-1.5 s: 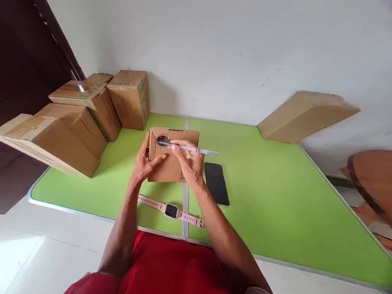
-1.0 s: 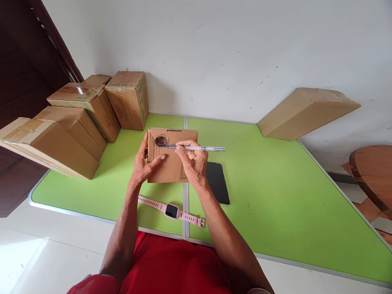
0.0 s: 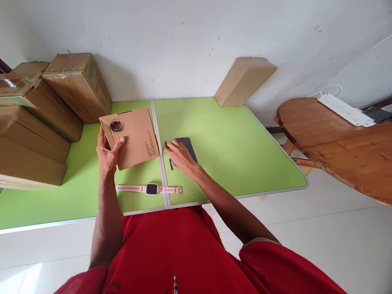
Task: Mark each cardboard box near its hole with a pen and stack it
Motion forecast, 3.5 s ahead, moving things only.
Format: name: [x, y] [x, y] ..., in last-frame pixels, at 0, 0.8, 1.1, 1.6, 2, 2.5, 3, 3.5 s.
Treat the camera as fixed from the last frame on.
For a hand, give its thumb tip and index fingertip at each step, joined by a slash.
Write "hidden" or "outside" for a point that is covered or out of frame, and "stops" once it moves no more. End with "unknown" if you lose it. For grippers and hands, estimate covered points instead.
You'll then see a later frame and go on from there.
small cardboard box with printed text and white label: [132, 137] [136, 141] [138, 141] [129, 146] [156, 131] [124, 145] [139, 143] [140, 143]
black smartphone: [187, 150] [184, 154] [188, 156] [135, 131] [124, 142] [138, 141] [189, 148] [190, 151]
left hand: [127, 139]/[108, 122] [131, 142]/[111, 123] [131, 142]/[110, 123] [132, 144]/[111, 124] [129, 145]/[115, 125] [131, 146]/[112, 125] [131, 144]/[111, 125] [130, 143]/[115, 129]
right hand: [173, 152]/[164, 153] [177, 163]/[187, 156] [185, 161]/[185, 160] [173, 114]/[133, 136] [146, 129]/[119, 147] [161, 128]/[133, 146] [189, 140]/[190, 151] [193, 148]/[198, 155]

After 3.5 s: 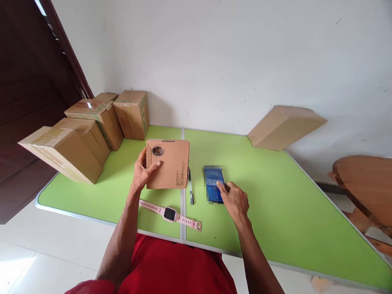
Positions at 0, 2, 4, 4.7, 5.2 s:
small cardboard box with printed text and white label: [168, 163] [127, 130] stops
plain cardboard box with corner hole: [284, 127] [284, 127] [223, 138] [179, 160] [193, 162]
left hand: [161, 161]/[149, 147] [139, 146]/[126, 130] [204, 166]/[189, 126] [160, 184]/[156, 161] [168, 164]/[164, 148]
right hand: [219, 182]/[224, 191] [147, 145]/[146, 138] [240, 139]/[221, 137] [192, 173]/[188, 164] [216, 161]/[200, 159]

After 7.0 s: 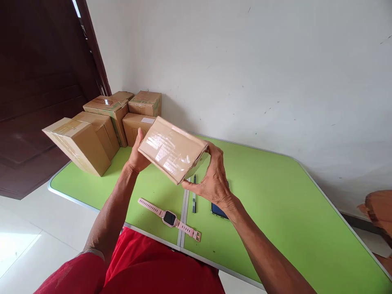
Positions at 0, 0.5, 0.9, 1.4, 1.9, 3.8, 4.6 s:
plain cardboard box with corner hole: [174, 150] [185, 146] [200, 136] [171, 149] [173, 176] [176, 164] [169, 164]
left hand: [140, 124]/[159, 127] [143, 131]/[166, 129] [145, 150]/[158, 131] [151, 150]/[146, 124] [162, 153]/[170, 138] [171, 156]/[164, 132] [158, 154]/[159, 135]
right hand: [181, 175]/[202, 141] [197, 158]/[203, 137] [221, 148]/[213, 148] [209, 158]/[221, 149] [182, 158]/[179, 148] [203, 147]/[192, 141] [209, 180]/[204, 182]

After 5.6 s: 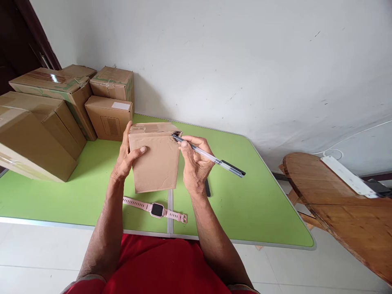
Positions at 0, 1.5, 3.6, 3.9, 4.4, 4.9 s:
plain cardboard box with corner hole: [155, 156] [146, 154] [141, 156] [141, 156] [149, 156] [149, 156]
gray and black pen: [208, 155] [179, 182] hidden hidden [182, 187] [182, 187]
black smartphone: [208, 187] [208, 187] [181, 159] [181, 161] [202, 163] [210, 184]
left hand: [144, 148]/[133, 121] [134, 143]/[129, 121] [135, 144]/[130, 122] stops
right hand: [183, 141]/[181, 139] [184, 173]/[175, 175] [194, 153]/[165, 155] [195, 153]/[165, 157] [211, 159]/[195, 160] [214, 176]/[214, 187]

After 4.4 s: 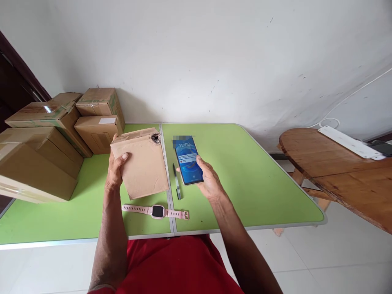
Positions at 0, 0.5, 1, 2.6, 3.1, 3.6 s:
plain cardboard box with corner hole: [141, 163] [140, 163] [142, 162] [117, 190] [102, 160] [97, 157]
black smartphone: [188, 160] [205, 178] [193, 186] [186, 180] stops
left hand: [126, 155]/[120, 136] [126, 155]/[120, 134] [127, 155]/[120, 134] [58, 193]/[65, 175] unknown
right hand: [197, 154]/[185, 158] [208, 170]/[211, 181] [197, 182]/[200, 189] [132, 173]/[123, 174] [109, 156]/[119, 153] [103, 144]/[108, 142]

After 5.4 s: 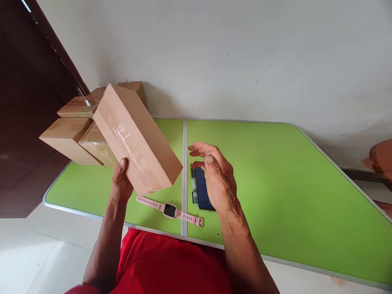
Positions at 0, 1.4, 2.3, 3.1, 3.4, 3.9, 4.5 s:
long narrow taped cardboard box: [136, 139] [173, 156] [171, 160] [170, 163] [172, 164] [173, 163] [144, 148]
gray and black pen: [194, 185] [194, 185] [194, 185] [194, 185] [194, 185] [193, 181] [192, 177]
left hand: [123, 158]/[132, 158] [144, 138]/[157, 127] [163, 161]/[152, 120] [169, 144]/[153, 120] [170, 143]/[154, 120] [173, 161]/[159, 127] [136, 141]/[143, 134]

